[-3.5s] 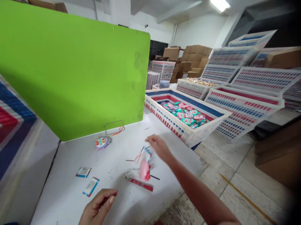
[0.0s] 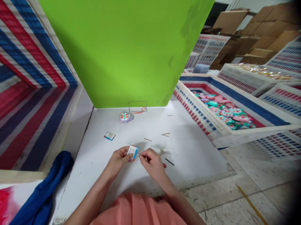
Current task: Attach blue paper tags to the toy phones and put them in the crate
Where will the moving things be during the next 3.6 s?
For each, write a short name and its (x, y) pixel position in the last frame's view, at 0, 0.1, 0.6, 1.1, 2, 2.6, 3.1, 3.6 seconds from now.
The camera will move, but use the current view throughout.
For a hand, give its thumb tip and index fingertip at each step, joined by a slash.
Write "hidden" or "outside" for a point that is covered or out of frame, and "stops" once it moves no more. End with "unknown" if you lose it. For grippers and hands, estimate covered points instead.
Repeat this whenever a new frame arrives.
purple toy phone with orange cord: (126, 116) (126, 116) (126, 116) (126, 116) (126, 116) (133, 138) (128, 163) (127, 168)
blue and white paper tag: (133, 153) (133, 153) (139, 153) (140, 158) (142, 163) (149, 156) (144, 169) (143, 170)
left hand: (135, 154)/(137, 149) (135, 155)/(137, 150) (138, 156)/(140, 151) (138, 158)/(137, 155) (142, 149)/(143, 148) (133, 146)/(136, 134) (129, 148)/(129, 151) (136, 155)/(134, 157)
right hand: (142, 156)/(140, 158) (142, 156)/(140, 159) (143, 155)/(141, 158) (141, 159)/(141, 160) (143, 159)/(144, 161) (150, 153)/(151, 157) (145, 164)/(146, 167) (145, 166)/(145, 169)

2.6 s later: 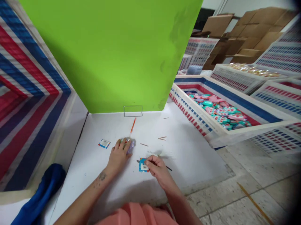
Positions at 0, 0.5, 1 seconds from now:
purple toy phone with orange cord: (128, 145) (123, 173) (122, 179)
blue and white paper tag: (143, 165) (138, 179) (139, 180)
left hand: (129, 154)/(131, 141) (124, 156)/(124, 160) (131, 163)/(130, 166)
right hand: (146, 161)/(147, 165) (140, 173)/(142, 177) (140, 175)/(141, 178)

